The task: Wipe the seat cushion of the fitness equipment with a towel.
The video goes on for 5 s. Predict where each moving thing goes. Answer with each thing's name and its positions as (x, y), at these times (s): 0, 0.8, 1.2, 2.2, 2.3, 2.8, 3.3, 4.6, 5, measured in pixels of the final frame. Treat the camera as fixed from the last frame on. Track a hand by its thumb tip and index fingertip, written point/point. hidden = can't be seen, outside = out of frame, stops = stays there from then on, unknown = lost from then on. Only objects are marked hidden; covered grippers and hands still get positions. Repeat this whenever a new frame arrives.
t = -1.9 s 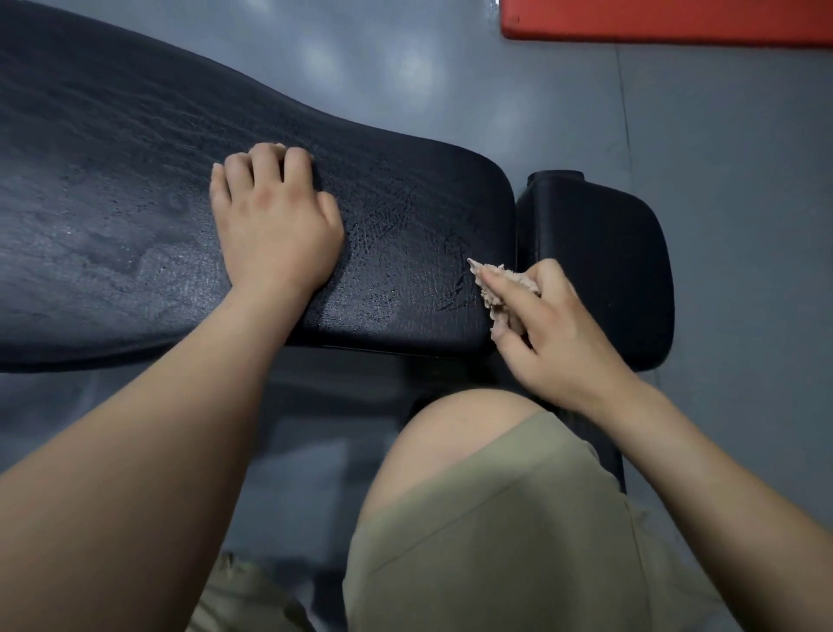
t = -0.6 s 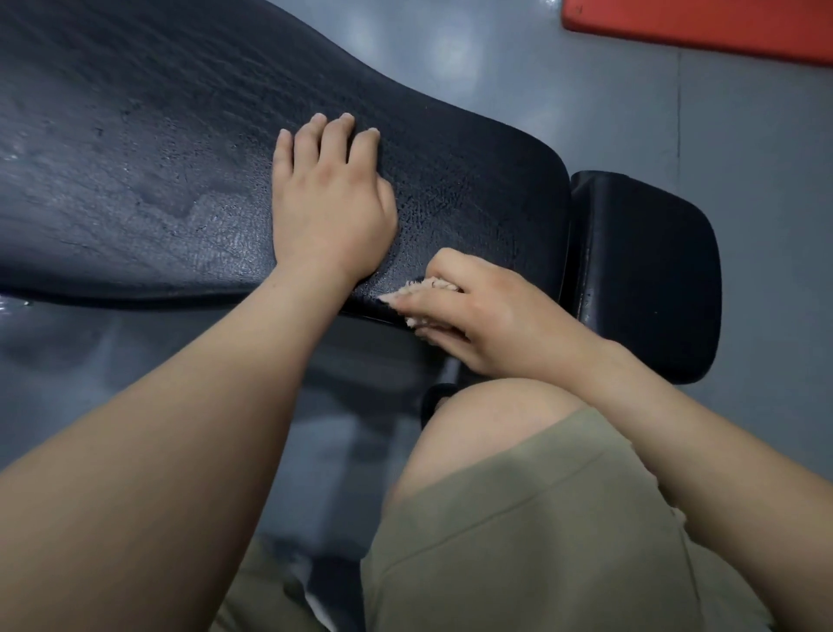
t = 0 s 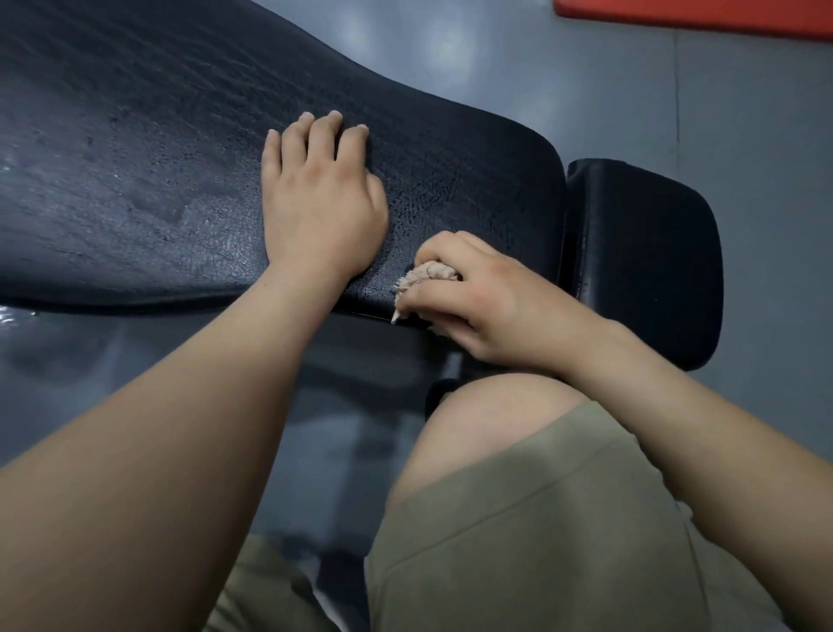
small beige towel: (424, 283) (483, 232) (494, 184) (510, 219) (492, 223) (430, 128) (542, 152) (524, 286) (663, 182)
left hand: (360, 171)/(351, 128) (361, 172)/(352, 131) (360, 172)/(349, 129) (361, 171)/(350, 128) (359, 171)/(349, 129) (361, 172)/(350, 130) (361, 172)/(349, 130) (365, 167)/(354, 142) (537, 179)/(534, 151)
right hand: (429, 305)/(408, 300) (487, 254)/(461, 227) (494, 195)/(478, 179) (547, 217)/(515, 186) (514, 235)/(492, 199) (429, 154)/(429, 112) (535, 152)/(547, 158) (547, 296)/(517, 292) (667, 179)/(648, 161)

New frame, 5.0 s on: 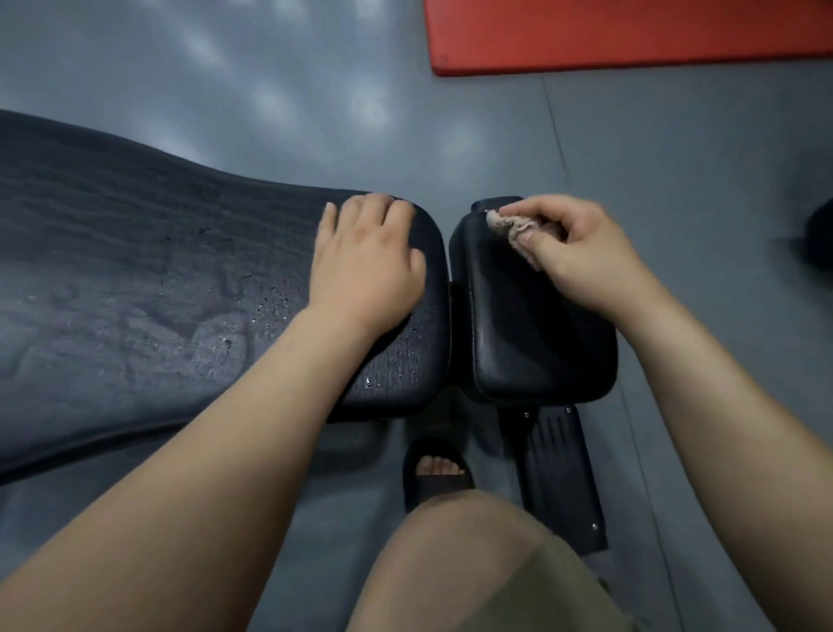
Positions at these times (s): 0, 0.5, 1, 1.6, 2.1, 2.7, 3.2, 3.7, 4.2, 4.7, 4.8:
small beige towel: (518, 233) (479, 253) (473, 231) (508, 220) (520, 217) (587, 268) (500, 243) (494, 227) (478, 229) (476, 298) (476, 260)
left hand: (403, 251)/(400, 222) (434, 242)/(425, 219) stops
right hand: (521, 230)/(499, 217) (499, 272)/(474, 256) (497, 237)/(467, 234) (537, 235)/(506, 218) (539, 235)/(519, 218) (596, 292)/(580, 266) (515, 275)/(494, 250) (519, 251)/(489, 226) (516, 248)/(478, 230) (523, 311)/(476, 309) (512, 274)/(473, 271)

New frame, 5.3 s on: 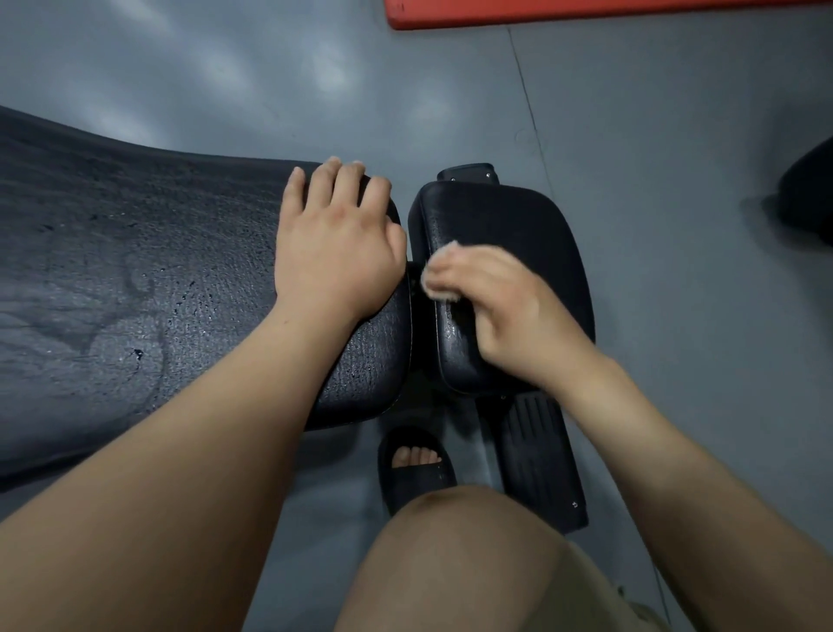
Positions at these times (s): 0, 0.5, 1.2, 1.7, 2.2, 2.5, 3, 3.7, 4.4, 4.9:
small beige towel: (441, 272) (473, 270) (519, 283) (544, 264) (567, 264) (575, 275) (505, 354) (480, 346) (434, 264) (434, 248)
right hand: (492, 292)/(439, 278) (515, 299)/(472, 269) (544, 317)/(519, 290) (558, 295)/(543, 277) (589, 289)/(566, 269) (598, 303)/(571, 276) (534, 388)/(508, 349) (528, 366)/(485, 338) (475, 276)/(432, 269) (485, 262)/(432, 248)

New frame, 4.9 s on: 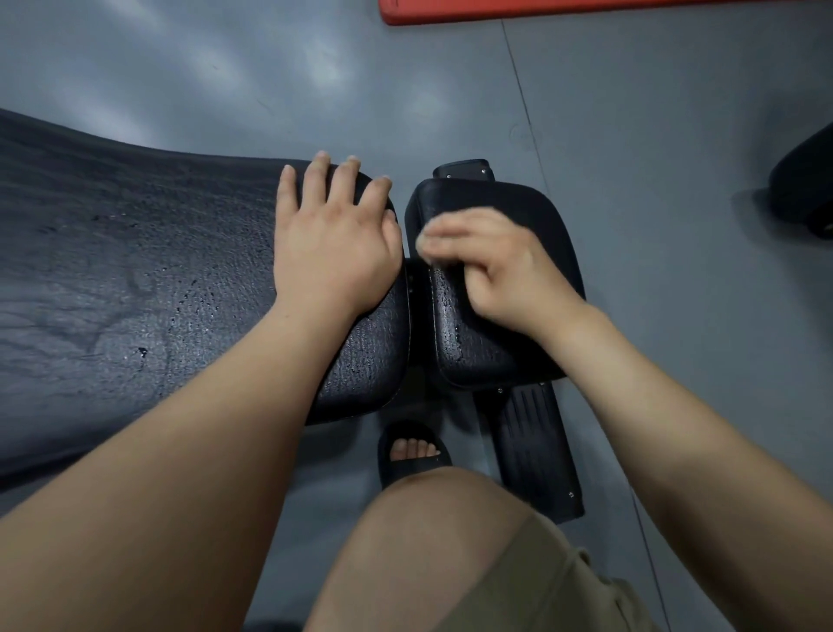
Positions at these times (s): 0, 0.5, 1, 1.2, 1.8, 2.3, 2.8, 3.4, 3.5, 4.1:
small beige towel: (431, 244) (480, 178) (551, 257) (549, 306) (443, 211) (420, 240) (284, 296) (259, 201) (238, 199) outside
left hand: (384, 212)/(376, 182) (384, 212)/(378, 178) (387, 213)/(378, 179) (386, 212)/(378, 178) (386, 214)/(379, 180) (335, 225)/(332, 196) (144, 269)/(143, 226) (154, 272)/(146, 223) (148, 276)/(142, 226) outside
right hand: (482, 257)/(429, 244) (494, 202)/(467, 185) (574, 294)/(545, 254) (573, 351)/(547, 300) (477, 237)/(442, 209) (461, 258)/(415, 233) (348, 306)/(283, 306) (304, 218)/(259, 202) (282, 223)/(238, 206) (42, 259)/outside

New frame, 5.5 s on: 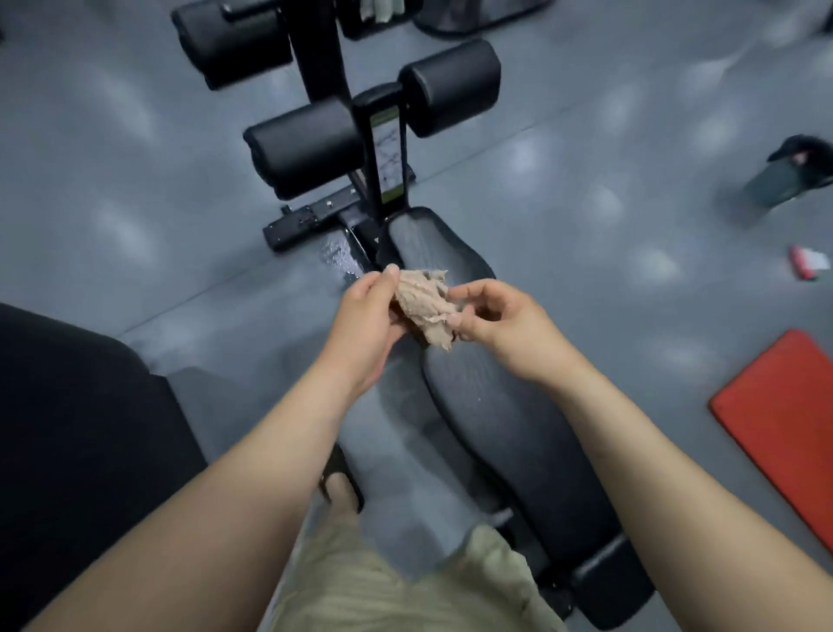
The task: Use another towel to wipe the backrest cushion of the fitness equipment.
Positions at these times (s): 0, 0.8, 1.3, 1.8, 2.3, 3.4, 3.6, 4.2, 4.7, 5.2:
small beige towel: (426, 304) (241, 62) outside outside outside outside outside outside (272, 3) (282, 11)
small pale green towel: (381, 8) (381, 8) (381, 8) (381, 8) (381, 8) (381, 8) (381, 8) (381, 8) (381, 8) outside
left hand: (394, 276)/(412, 289) (230, 49)/(224, 43) outside outside outside outside outside outside outside outside/(265, 0)
right hand: (449, 322)/(453, 303) outside/(271, 6) outside outside outside outside outside outside (312, 27)/(317, 29) outside

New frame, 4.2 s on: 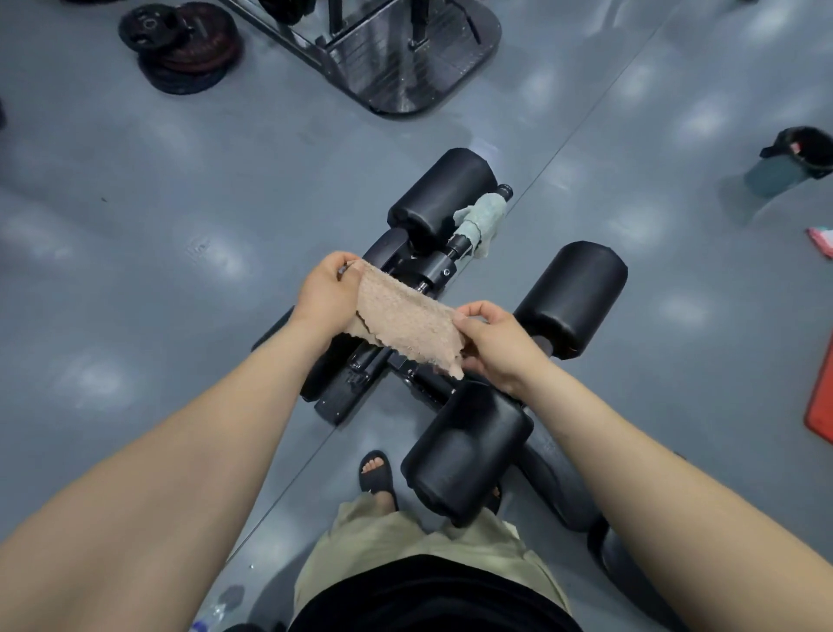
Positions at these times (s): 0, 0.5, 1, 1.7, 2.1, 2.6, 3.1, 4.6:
small beige towel: (406, 319) (395, 326) (399, 319) (389, 330) stops
small pale green towel: (482, 222) (482, 222) (475, 221) (500, 350) (568, 373) (638, 469) (641, 559) (626, 515)
left hand: (355, 262)/(364, 266) (390, 301)/(386, 309) (403, 327)/(387, 326) (506, 335)/(495, 331) (545, 387)/(546, 400) (649, 484)/(650, 485) (635, 566)/(639, 595) (621, 538)/(613, 533)
right hand: (455, 319)/(457, 320) (452, 338)/(448, 327) (492, 234)/(477, 209) (514, 336)/(510, 336) (632, 371)/(622, 377) (671, 464)/(674, 455) (700, 556)/(683, 535) (684, 518)/(685, 513)

